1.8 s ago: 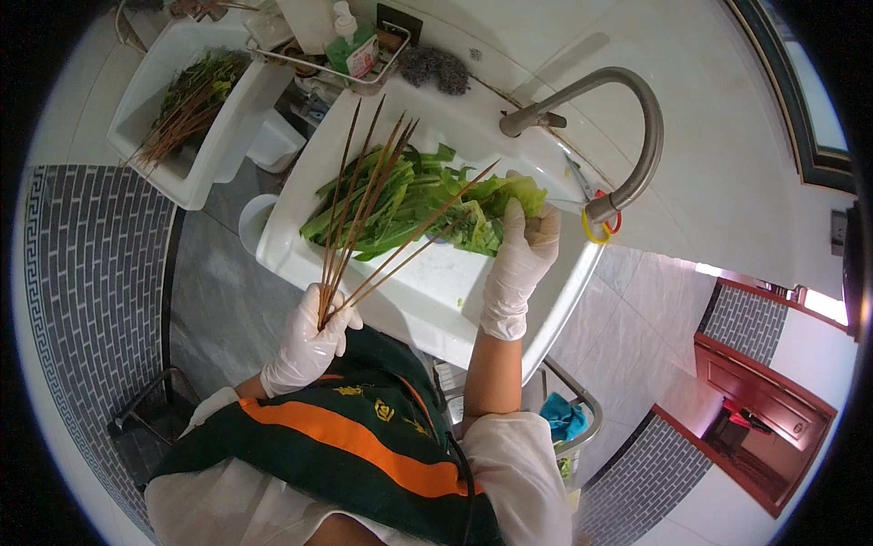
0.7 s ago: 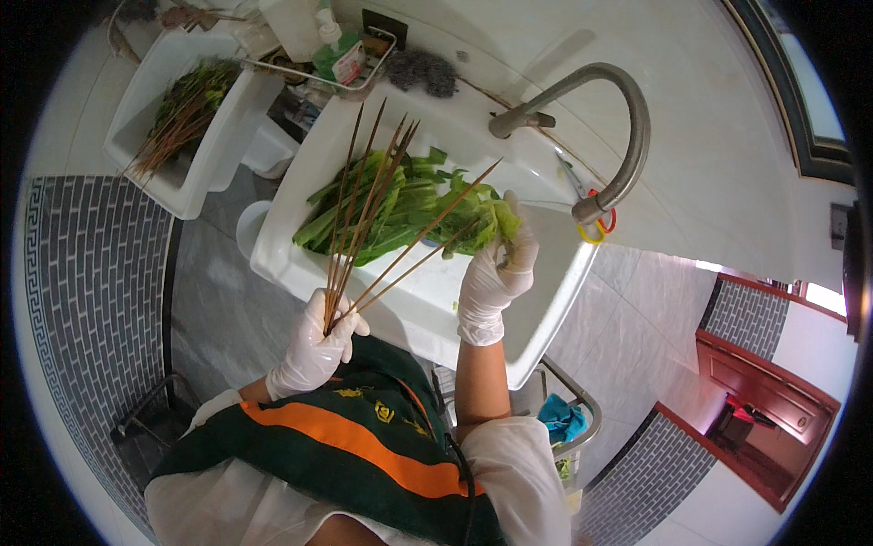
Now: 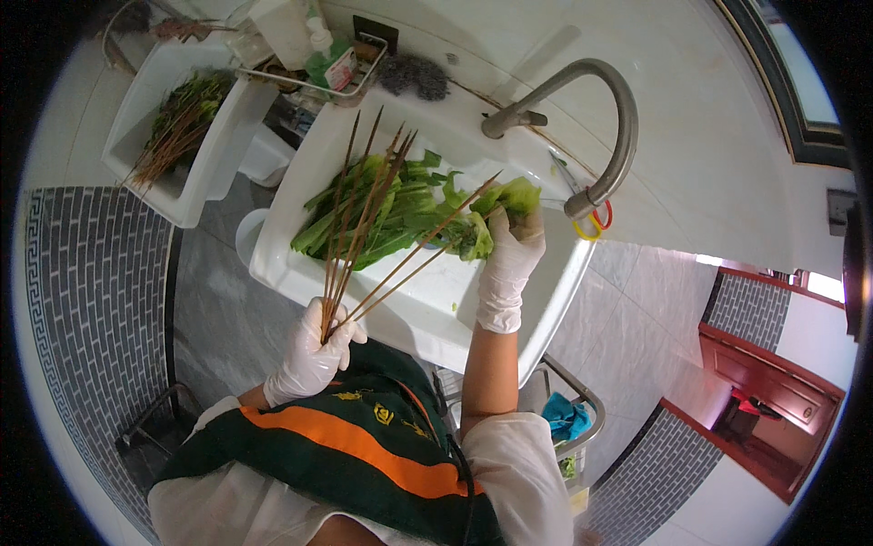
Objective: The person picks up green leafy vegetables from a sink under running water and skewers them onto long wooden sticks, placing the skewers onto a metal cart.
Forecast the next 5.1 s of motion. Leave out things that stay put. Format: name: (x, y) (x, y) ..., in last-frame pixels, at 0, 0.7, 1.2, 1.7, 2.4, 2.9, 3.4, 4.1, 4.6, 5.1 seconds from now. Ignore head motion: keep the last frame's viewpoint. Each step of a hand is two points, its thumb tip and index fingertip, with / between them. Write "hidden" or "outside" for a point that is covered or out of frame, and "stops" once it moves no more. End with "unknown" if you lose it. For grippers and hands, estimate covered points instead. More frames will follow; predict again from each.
bundle of wooden skewers: (349, 239) (353, 238) (363, 242) (394, 263) (642, 280) (628, 277) (617, 273) (495, 153) (468, 171) (289, 238)
wooden skewer: (416, 250) (422, 248) (429, 253) (450, 274) (510, 347) (508, 354) (510, 359) (565, 500) (511, 456) hidden
small bunch of green leaves: (491, 212) (492, 218) (485, 229) (495, 245) (556, 306) (568, 303) (555, 312) (618, 484) (558, 456) hidden
left hand: (350, 324)/(343, 322) (354, 323)/(349, 321) (363, 328)/(357, 327) (396, 340)/(390, 338) (563, 316)/(574, 289) (552, 302)/(563, 281) (540, 327)/(549, 301) (447, 228)/(450, 212) (420, 253)/(431, 230) (303, 264)/(317, 263)
right hand: (497, 206)/(511, 187) (498, 214)/(513, 198) (491, 236)/(504, 215) (431, 302)/(423, 294) (505, 351)/(512, 342) (506, 353)/(506, 346) (509, 358)/(503, 348) (566, 498)/(573, 493) (528, 453)/(532, 451) (574, 464)/(578, 466)

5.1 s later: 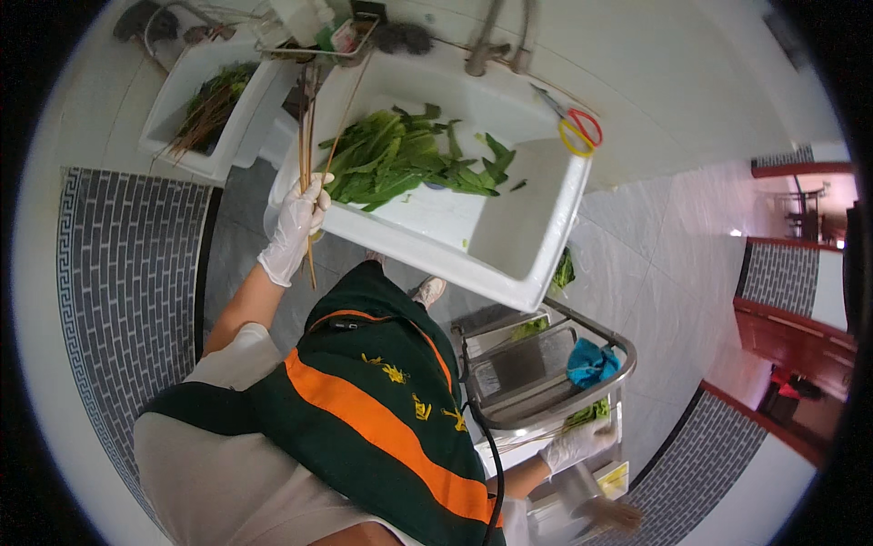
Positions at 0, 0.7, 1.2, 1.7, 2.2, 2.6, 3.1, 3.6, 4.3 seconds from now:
bundle of wooden skewers: (306, 157) (309, 114) (403, 134) (425, 148) (423, 161) (389, 163) (384, 141) (381, 136) (377, 135)
pile of green leafy vegetables: (389, 157) (394, 152) (411, 157) (422, 163) (476, 192) stops
small bunch of green leaves: hidden hidden hidden hidden hidden (481, 173) (481, 128) (484, 128) (495, 134)
left hand: (316, 179)/(329, 180) (302, 150)/(308, 159) (385, 149)/(378, 147) (407, 171)/(400, 181) (397, 186)/(403, 191) (365, 197)/(373, 196) (359, 191)/(362, 190) (348, 186)/(348, 185) (347, 182)/(341, 182)
right hand: (607, 416)/(613, 420) (374, 136)/(420, 152) (426, 176)/(420, 200) (427, 171)/(434, 179) (511, 189)/(514, 185) (486, 177)/(494, 161) (493, 132)/(493, 125) (510, 123)/(497, 115) (511, 136)/(503, 125)

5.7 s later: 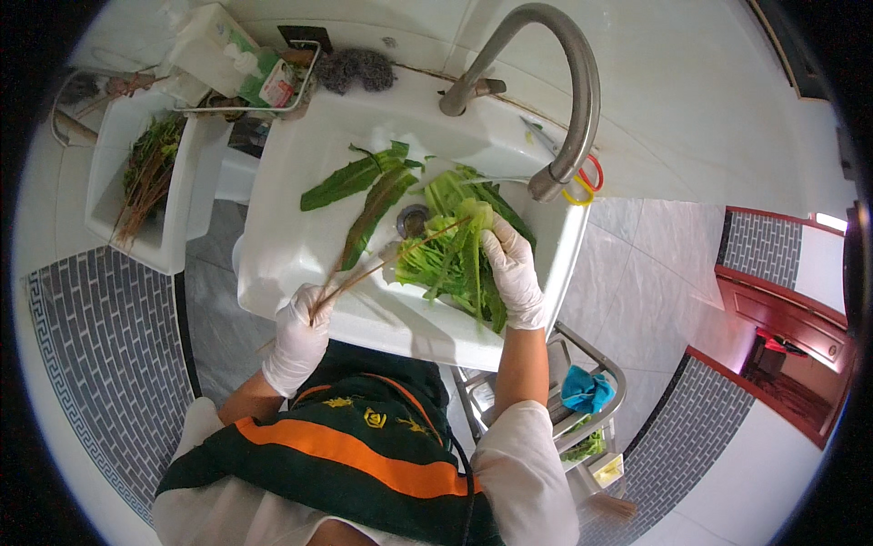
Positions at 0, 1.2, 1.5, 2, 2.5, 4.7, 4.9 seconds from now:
bundle of wooden skewers: (334, 273) (375, 194) (263, 175) (349, 148) (348, 169) (326, 223) (332, 220)
wooden skewer: (389, 262) (431, 242) (484, 331) (567, 478) (541, 439) hidden hidden
small bunch of green leaves: (468, 225) (482, 209) (548, 257) (620, 481) (586, 432) hidden hidden
left hand: (328, 297)/(328, 293) (373, 270)/(387, 263) (287, 221)/(300, 212) (342, 212)/(356, 202) (346, 236)/(356, 223) (317, 281)/(323, 275) (323, 280)/(328, 273)
right hand: (481, 234)/(474, 216) (425, 243)/(428, 229) (504, 314)/(508, 297) (583, 468)/(589, 467) (557, 434)/(563, 433) (483, 237)/(493, 229) (445, 221)/(454, 221)

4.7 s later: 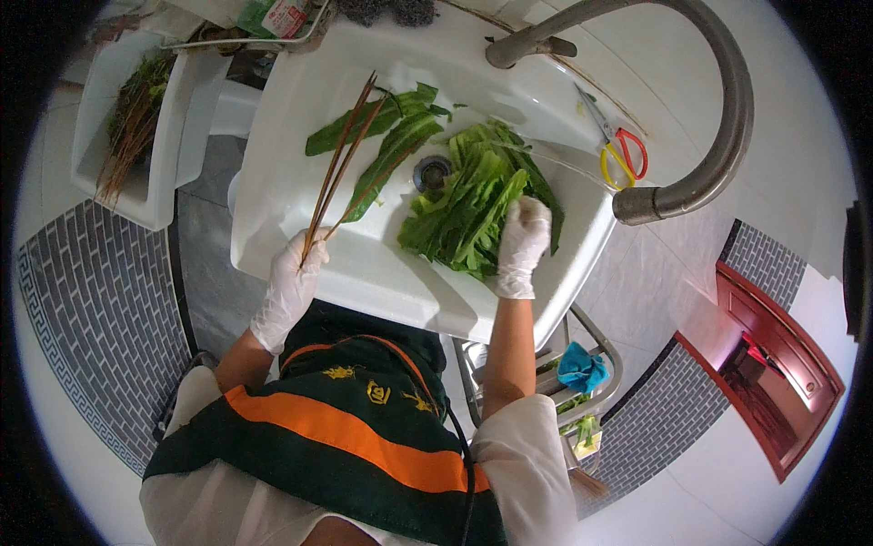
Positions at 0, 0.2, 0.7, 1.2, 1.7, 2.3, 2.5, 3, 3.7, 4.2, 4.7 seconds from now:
bundle of wooden skewers: (336, 177) (343, 174) (380, 166) (411, 181) (420, 189) (422, 195) (415, 185) (411, 194) (402, 189) (408, 192) (427, 186)
wooden skewer: hidden (383, 185) (402, 191) (430, 203) (436, 206) (436, 198) (429, 193) (428, 199) (421, 193) (426, 197) (442, 191)
small bunch of green leaves: hidden (485, 166) (491, 158) (501, 175) (503, 169) (493, 162) (492, 165) (493, 157) (473, 167) (478, 168) (497, 165)
left hand: (322, 246)/(329, 238) (329, 245)/(335, 235) (356, 232)/(363, 222) (375, 239)/(381, 228) (379, 242)/(375, 238) (368, 240)/(368, 231) (366, 234)/(366, 226) (361, 244)/(360, 237) (363, 241)/(359, 243) (369, 239)/(365, 239) (383, 233)/(381, 225)
right hand: (511, 206)/(524, 199) (470, 182)/(480, 182) (494, 173)/(496, 181) (528, 180)/(525, 180) (504, 181)/(515, 170) (495, 177)/(501, 177) (474, 182)/(481, 180) (495, 172)/(502, 175) (460, 195)/(471, 186) (511, 185)/(516, 190) (507, 171)/(511, 164)

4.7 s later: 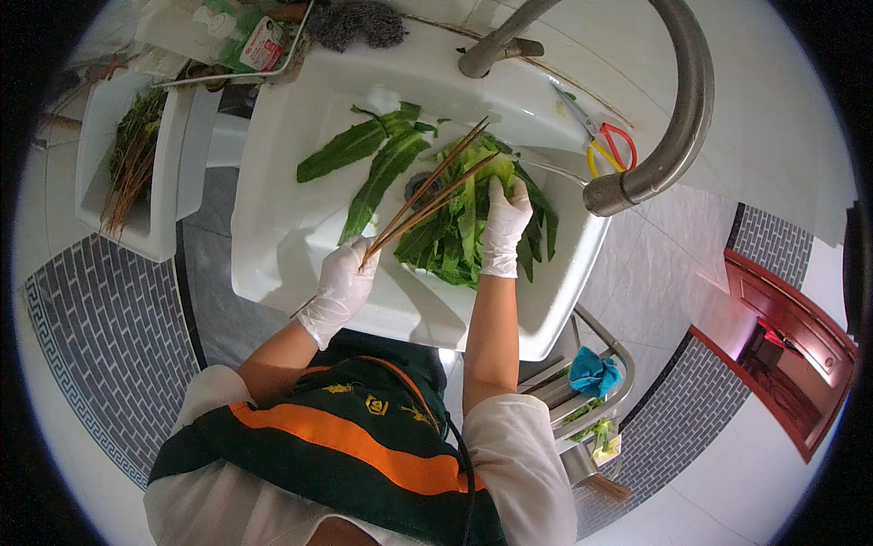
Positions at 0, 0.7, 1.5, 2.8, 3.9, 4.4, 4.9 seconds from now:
bundle of wooden skewers: (416, 202) (415, 200) (364, 179) (409, 167) (376, 185) (403, 203) (433, 147)
wooden skewer: (431, 206) (430, 204) (398, 206) (545, 429) hidden hidden hidden
small bunch of green leaves: (484, 175) (479, 173) (450, 175) (594, 415) hidden hidden hidden
green leaf: hidden hidden hidden hidden (479, 171) (498, 168) (457, 180)
left hand: (377, 252)/(374, 245) (378, 249)/(374, 247) (348, 251)/(354, 243) (391, 259)/(399, 243) (355, 250)/(359, 247) (374, 262)/(377, 258) (440, 214)/(432, 201)
right hand: (494, 180)/(498, 172) (489, 186)/(493, 178) (384, 248)/(385, 232) (564, 427)/(564, 426) (476, 192)/(475, 187) (487, 196)/(485, 181) (448, 211)/(458, 211)

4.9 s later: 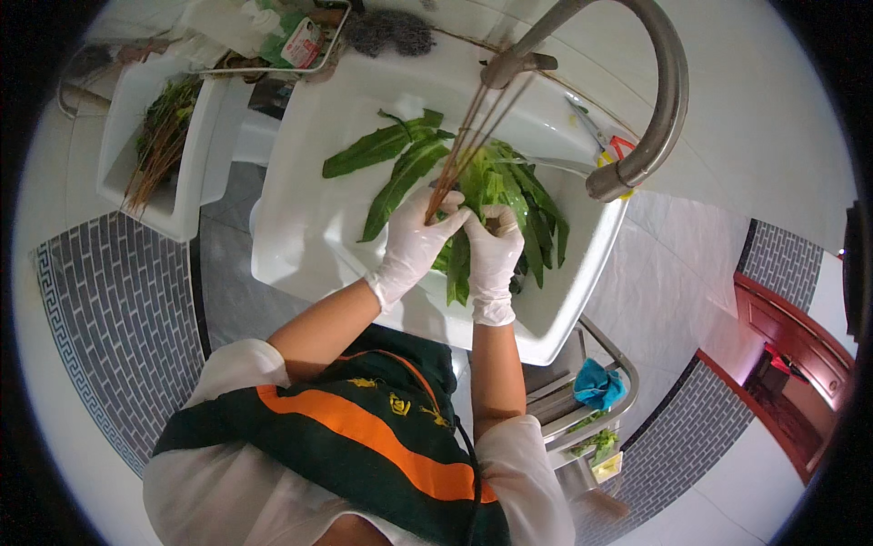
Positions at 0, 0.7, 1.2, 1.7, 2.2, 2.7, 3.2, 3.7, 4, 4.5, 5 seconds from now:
bundle of wooden skewers: (457, 153) (446, 144) (444, 169) (421, 184) (415, 185) (403, 210) (403, 211) (432, 207) (433, 206) (419, 208) (440, 218)
green leaf: (477, 184) (480, 188) (521, 153) (518, 160) (504, 163) (436, 209) (443, 215) (470, 204) (473, 203) (459, 212) hidden
green leaf: hidden hidden hidden hidden hidden hidden (497, 187) (510, 191) (517, 187) (524, 208) (541, 207)
left hand: (460, 215)/(453, 202) (459, 186)/(453, 187) (416, 221)/(427, 214) (401, 260)/(402, 255) (397, 265)/(397, 262) (389, 263)/(391, 258) (390, 262)/(394, 254) (410, 258)/(415, 247) (413, 255)/(417, 245) (393, 268)/(400, 257) (403, 278)/(412, 264)
right hand: (467, 213)/(476, 214) (492, 198)/(489, 189) (521, 174)/(519, 171) (521, 183)/(522, 178) (511, 191)/(521, 181) (444, 230)/(456, 216) (494, 206)/(493, 207) (524, 201)/(518, 204) (519, 199)/(517, 194) (528, 214)/(535, 216) (558, 205)/(557, 210)

